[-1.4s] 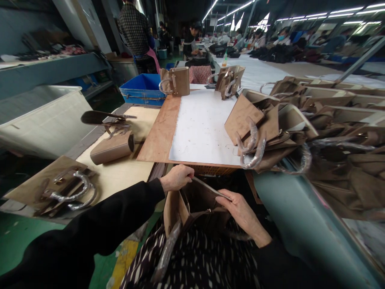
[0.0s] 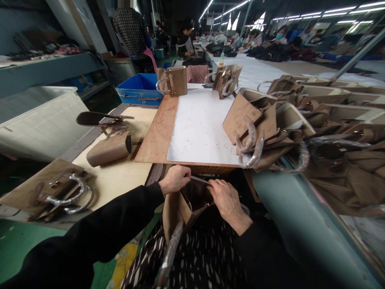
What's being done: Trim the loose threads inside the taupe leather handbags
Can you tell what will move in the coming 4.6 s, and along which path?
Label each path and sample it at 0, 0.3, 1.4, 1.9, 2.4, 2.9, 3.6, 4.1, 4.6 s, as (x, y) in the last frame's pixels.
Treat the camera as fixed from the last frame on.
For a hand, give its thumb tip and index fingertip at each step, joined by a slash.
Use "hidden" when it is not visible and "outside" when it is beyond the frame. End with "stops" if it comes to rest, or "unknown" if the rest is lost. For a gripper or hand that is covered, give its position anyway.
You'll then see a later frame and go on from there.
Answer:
left hand: (188, 179)/(188, 181) (188, 178)/(188, 180) (187, 178)/(188, 179) (188, 177)/(192, 175) (193, 180)/(195, 181) (193, 182)/(194, 184) stops
right hand: (210, 187)/(209, 187) (206, 185)/(209, 189) (201, 182)/(201, 183) (200, 180)/(202, 182) (199, 180)/(198, 183) (215, 194)/(212, 188) (225, 197)/(224, 187) (225, 194)/(222, 194) (226, 195)/(223, 198)

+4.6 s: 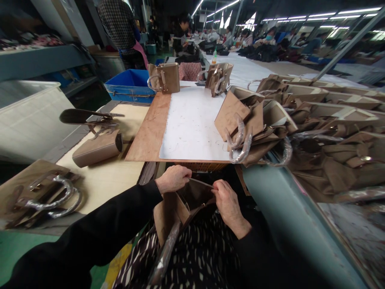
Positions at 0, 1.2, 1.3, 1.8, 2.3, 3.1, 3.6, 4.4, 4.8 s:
taupe leather handbag: (182, 207) (182, 210) (181, 209) (178, 208) (176, 205) (174, 207) (172, 210) (180, 211) (177, 209)
left hand: (185, 180)/(187, 182) (206, 190)/(202, 193) (206, 190)/(203, 193) (186, 181)/(186, 182) (181, 178)/(181, 181) (183, 179)/(183, 182) (177, 199)/(171, 167) (153, 198)/(166, 195) (159, 194)/(165, 189)
right hand: (217, 190)/(213, 193) (214, 191)/(208, 192) (213, 191)/(207, 193) (209, 191)/(206, 193) (203, 183)/(205, 188) (193, 180)/(196, 185) (190, 183)/(189, 188) (210, 187)/(213, 191) (203, 189)/(196, 186)

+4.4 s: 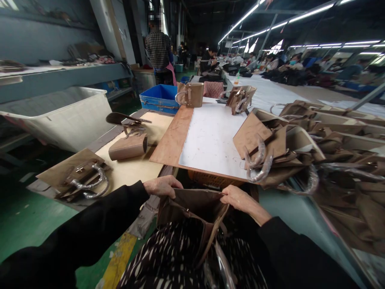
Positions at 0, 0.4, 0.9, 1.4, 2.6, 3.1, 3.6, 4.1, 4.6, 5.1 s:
left hand: (172, 197)/(182, 197) (177, 195)/(182, 192) (175, 192)/(179, 191) (178, 185)/(180, 185) (191, 187)/(190, 185) (196, 186)/(196, 186) (191, 186)/(193, 188) (191, 185)/(192, 186) (190, 186)/(195, 189) (191, 190)/(193, 190)
right hand: (224, 200)/(227, 205) (216, 200)/(210, 196) (211, 194)/(209, 197) (212, 194)/(209, 197) (212, 194)/(210, 197) (212, 192)/(210, 195) (209, 189)/(205, 185) (208, 186)/(206, 189) (207, 187)/(208, 189) (208, 185)/(209, 187)

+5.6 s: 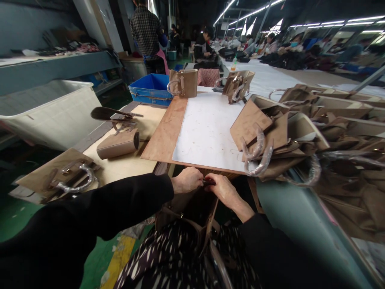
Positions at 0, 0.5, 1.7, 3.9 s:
left hand: (201, 184)/(199, 186) (200, 183)/(198, 186) (173, 196)/(170, 202) unknown
right hand: (207, 188)/(204, 182) (206, 183)/(204, 187) (182, 189)/(182, 191) (253, 193)/(245, 192)

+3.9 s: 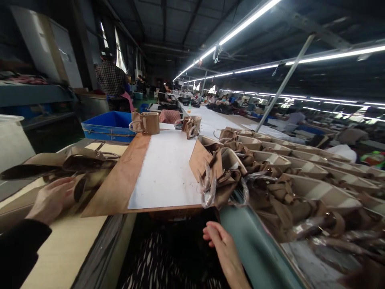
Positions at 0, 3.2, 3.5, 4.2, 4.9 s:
taupe leather handbag: (224, 170) (150, 274) (147, 280) (153, 220) (152, 260)

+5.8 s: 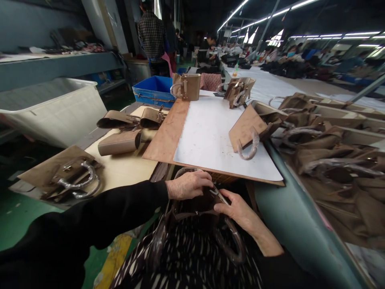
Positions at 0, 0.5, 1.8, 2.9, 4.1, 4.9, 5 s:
taupe leather handbag: (194, 202) (197, 206) (195, 205) (202, 208) (190, 208) stops
left hand: (201, 192)/(214, 190) (206, 200)/(202, 202) (205, 194)/(205, 193) (202, 181)/(204, 176) (194, 178)/(196, 179) stops
right hand: (216, 205)/(213, 198) (213, 200)/(214, 199) (215, 205)/(214, 208) (230, 211)/(229, 214) (212, 205)/(217, 192) (215, 192)/(216, 196) (214, 192)/(215, 194)

